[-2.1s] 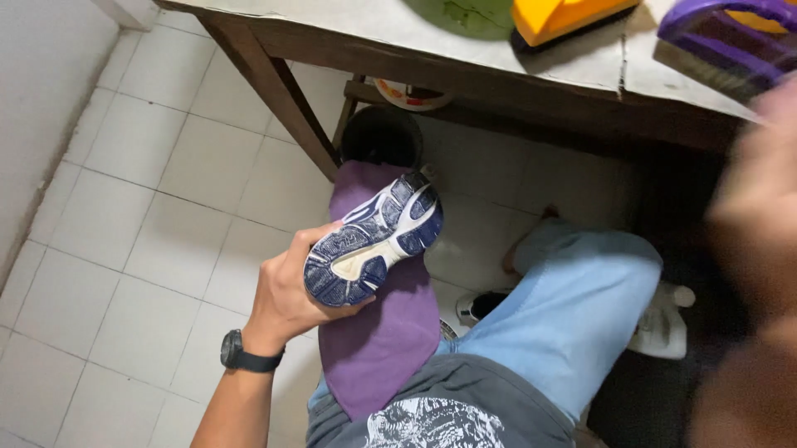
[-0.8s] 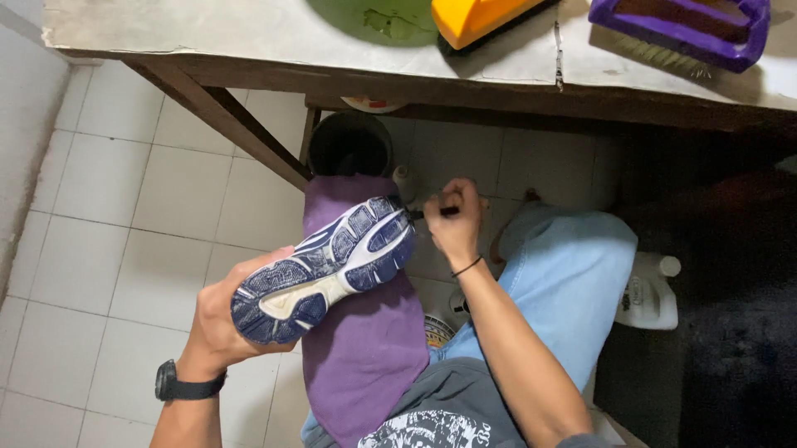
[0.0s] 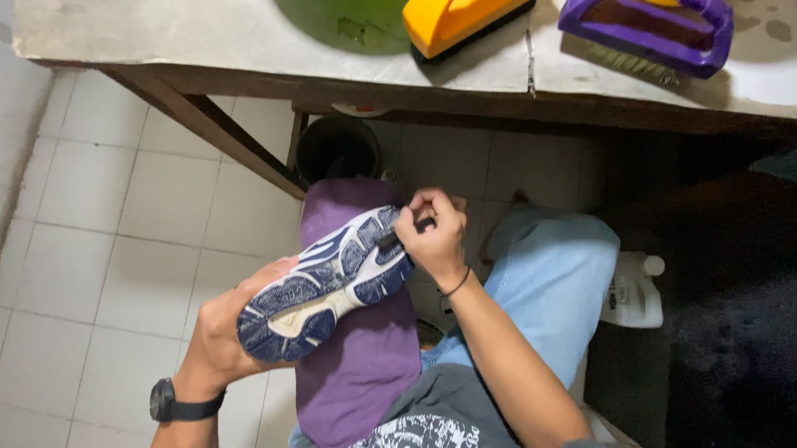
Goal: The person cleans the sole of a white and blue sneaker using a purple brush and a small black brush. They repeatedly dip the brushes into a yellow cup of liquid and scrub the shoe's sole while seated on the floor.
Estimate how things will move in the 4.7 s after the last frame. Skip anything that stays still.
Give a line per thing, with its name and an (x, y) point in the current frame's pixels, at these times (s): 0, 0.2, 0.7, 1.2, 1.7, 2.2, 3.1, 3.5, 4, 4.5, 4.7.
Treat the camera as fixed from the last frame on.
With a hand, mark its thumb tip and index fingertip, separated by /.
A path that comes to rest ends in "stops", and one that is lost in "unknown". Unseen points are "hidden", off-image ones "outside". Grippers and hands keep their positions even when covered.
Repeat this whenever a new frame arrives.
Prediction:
white and blue sneaker: (326, 285) (330, 286) (336, 286) (315, 271) (307, 264) (308, 272) (305, 272) (310, 274) (312, 273) (325, 273) (327, 274)
small black brush: (421, 225) (424, 223) (418, 229) (438, 215) (443, 211) (444, 233) (444, 234) (418, 261) (413, 263) (418, 256) (413, 261)
left hand: (310, 361)/(284, 269) (315, 362)/(290, 272) (322, 363)/(301, 271) (289, 326)/(278, 249) (276, 318)/(262, 244) (280, 326)/(267, 252) (280, 325)/(269, 248) (284, 327)/(279, 250) (286, 328)/(282, 252) (312, 332)/(302, 254) (323, 339)/(302, 252)
right hand: (408, 210)/(414, 208) (413, 206)/(419, 201) (405, 214)/(409, 214) (422, 208)/(428, 198) (434, 201)/(442, 192) (436, 226)/(442, 221) (434, 223)/(442, 217) (401, 253)/(403, 255) (397, 253)/(399, 256) (408, 243)/(406, 246) (398, 251)/(402, 253)

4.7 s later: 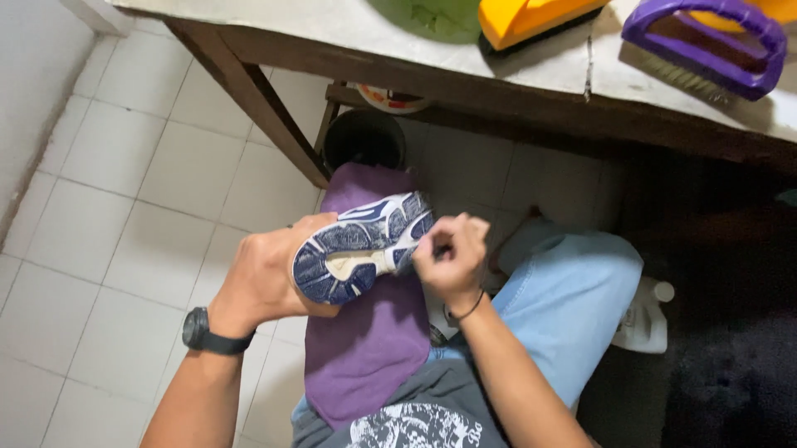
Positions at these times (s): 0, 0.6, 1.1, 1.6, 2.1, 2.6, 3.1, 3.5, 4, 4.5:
small black brush: (440, 248) (453, 225) (457, 213) (456, 214) (446, 222) (452, 234) (453, 231) (459, 212) (445, 203) (446, 197)
left hand: (351, 307)/(341, 222) (371, 308)/(350, 226) (358, 316)/(344, 233) (358, 320)/(341, 229) (341, 311)/(333, 225) (340, 310)/(326, 220) (356, 314)/(338, 222) (365, 313)/(348, 228) (354, 309)/(355, 236) (349, 310)/(359, 234)
right hand: (426, 237)/(430, 239) (451, 207)/(450, 210) (452, 202)/(452, 200) (446, 203)/(445, 201) (430, 209)/(434, 207) (437, 222)/(441, 219) (445, 215)/(445, 214) (453, 199)/(456, 195) (432, 189)/(429, 187) (428, 185)/(428, 181)

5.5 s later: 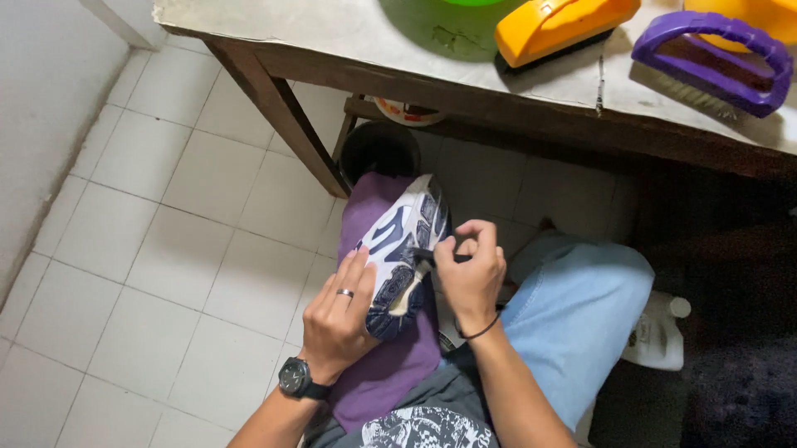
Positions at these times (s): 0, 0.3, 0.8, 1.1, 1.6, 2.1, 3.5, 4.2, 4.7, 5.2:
white and blue sneaker: (401, 255) (401, 254) (401, 252) (399, 250) (398, 249) (397, 248) (392, 246) (392, 248) (389, 251) (378, 251)
small black brush: (453, 258) (453, 258) (445, 253) (437, 266) (430, 271) (427, 269) (446, 276) (447, 256) (447, 245) (455, 221)
left hand: (372, 298)/(374, 267) (409, 324)/(374, 265) (409, 300)/(377, 254) (411, 302)/(377, 252) (415, 304)/(378, 249) (418, 305)/(379, 250) (408, 302)/(365, 243) (413, 310)/(367, 247) (409, 314)/(367, 248) (367, 308)/(360, 227)
right hand: (452, 243)/(462, 236) (451, 244)/(461, 236) (441, 235)/(450, 231) (427, 245)/(431, 245) (421, 251)/(423, 251) (411, 252)/(412, 260) (434, 255)/(438, 264) (437, 239)/(442, 236) (437, 232)/(438, 232) (440, 210)/(440, 212)

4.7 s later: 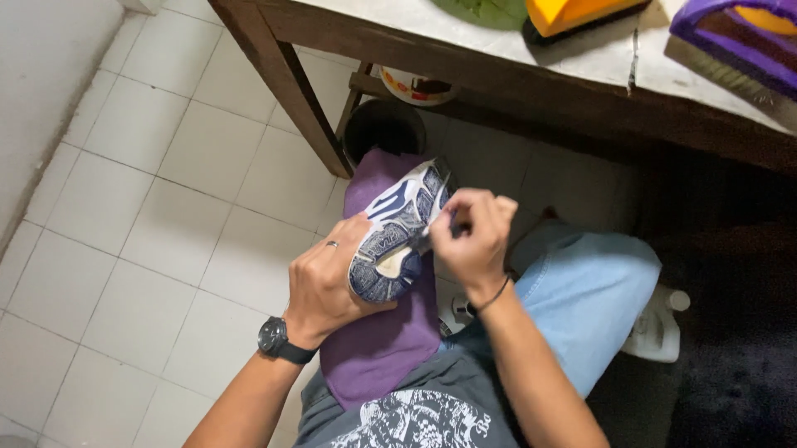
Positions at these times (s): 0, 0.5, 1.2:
white and blue sneaker: (397, 231) (385, 231) (363, 227)
small black brush: (456, 228) (465, 203) (606, 179)
left hand: (416, 296)/(374, 228) (372, 290)/(367, 206) (341, 292)/(317, 207)
right hand: (446, 214)/(447, 213) (449, 192)/(450, 192) (608, 184)/(617, 173)

